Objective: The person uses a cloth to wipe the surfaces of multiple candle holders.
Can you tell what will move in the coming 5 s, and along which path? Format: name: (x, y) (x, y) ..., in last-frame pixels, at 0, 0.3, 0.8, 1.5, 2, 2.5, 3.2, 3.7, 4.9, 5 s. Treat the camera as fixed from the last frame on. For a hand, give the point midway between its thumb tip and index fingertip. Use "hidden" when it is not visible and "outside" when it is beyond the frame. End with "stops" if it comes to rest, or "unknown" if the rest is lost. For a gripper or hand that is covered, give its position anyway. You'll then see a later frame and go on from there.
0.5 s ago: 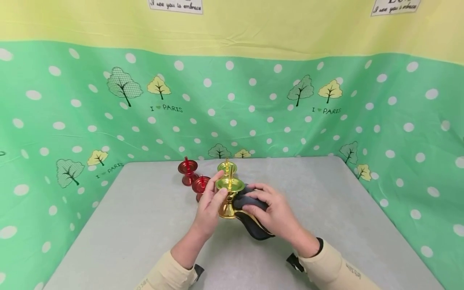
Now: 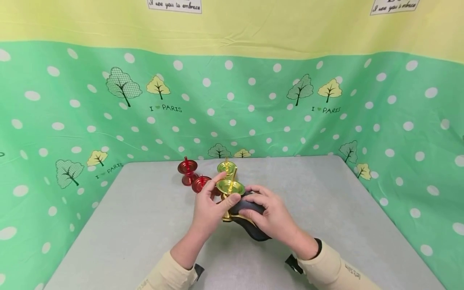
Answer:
gold candle holder: (230, 195) (231, 194) (233, 202) (243, 215) (233, 202) (189, 196) (180, 191) stops
gray and yellow cloth: (251, 216) (253, 214) (258, 209) (268, 220) (262, 226) (261, 217) (264, 214) (263, 215) (277, 214) (277, 213)
left hand: (230, 183) (228, 187) (228, 192) (238, 206) (228, 199) (180, 192) (171, 186) (174, 187) (166, 173) (183, 171)
right hand: (238, 209) (239, 208) (244, 201) (249, 209) (248, 223) (253, 207) (256, 204) (255, 205) (271, 203) (270, 203)

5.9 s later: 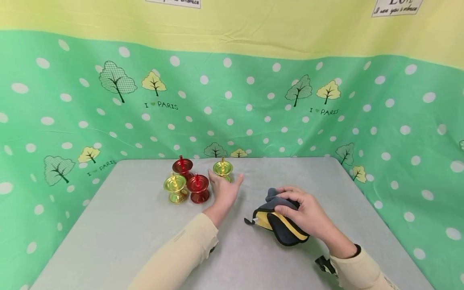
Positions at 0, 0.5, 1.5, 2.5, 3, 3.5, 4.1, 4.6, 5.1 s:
gold candle holder: (223, 171) (222, 170) (243, 186) (236, 195) (237, 197) (228, 200) (232, 198) (231, 202) (232, 219)
gray and yellow cloth: (280, 218) (281, 218) (286, 187) (257, 190) (262, 192) (293, 193) (257, 206) (251, 216) (259, 222)
left hand: (222, 172) (221, 166) (248, 182) (238, 196) (240, 196) (232, 193) (234, 193) (234, 197) (237, 211)
right hand: (272, 207) (272, 208) (277, 194) (240, 199) (245, 197) (286, 183) (248, 202) (241, 210) (247, 220)

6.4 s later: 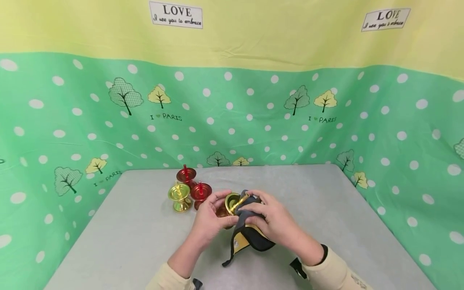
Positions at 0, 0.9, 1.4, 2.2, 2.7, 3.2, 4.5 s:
gray and yellow cloth: (251, 223) (259, 212) (246, 208) (252, 230) (255, 234) (263, 231) (260, 225)
left hand: (233, 205) (226, 199) (230, 200) (232, 206) (234, 206) (239, 207) (238, 210)
right hand: (240, 218) (253, 204) (240, 211) (241, 214) (243, 212) stops

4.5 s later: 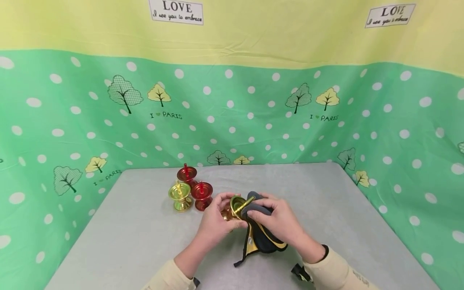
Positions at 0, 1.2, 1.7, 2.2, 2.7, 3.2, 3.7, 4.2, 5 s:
gray and yellow cloth: (262, 225) (264, 219) (264, 222) (261, 222) (265, 224) (268, 222) (264, 216) (259, 206) (259, 200)
right hand: (246, 211) (248, 212) (248, 218) (245, 209) (247, 212) (250, 212) (251, 206) (249, 206) (250, 202)

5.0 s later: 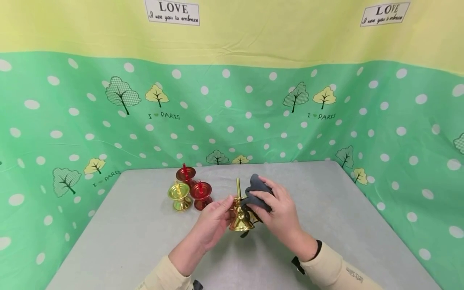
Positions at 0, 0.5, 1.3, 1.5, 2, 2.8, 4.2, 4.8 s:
gold candle holder: (240, 213) (239, 210) (233, 208) (233, 209) (228, 206) (233, 206) (237, 203) (236, 196)
gray and yellow cloth: (257, 198) (257, 199) (253, 196) (249, 195) (245, 191) (248, 193) (258, 196) (253, 213)
left hand: (236, 200) (231, 197) (231, 198) (231, 196) (223, 194) (231, 191) (233, 194) (235, 195)
right hand: (248, 200) (247, 200) (243, 199) (239, 199) (235, 195) (240, 198) (248, 193) (246, 194)

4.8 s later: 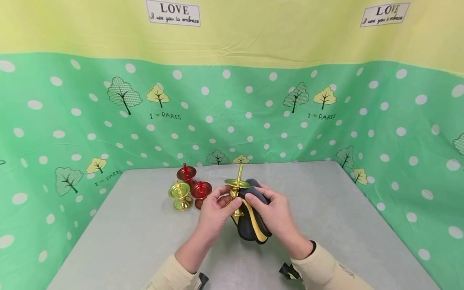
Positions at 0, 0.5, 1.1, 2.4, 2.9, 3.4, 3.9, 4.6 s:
gray and yellow cloth: (253, 212) (252, 206) (253, 209) (252, 213) (254, 214) (250, 216) (248, 220) (247, 219)
left hand: (235, 194) (229, 189) (230, 190) (226, 192) stops

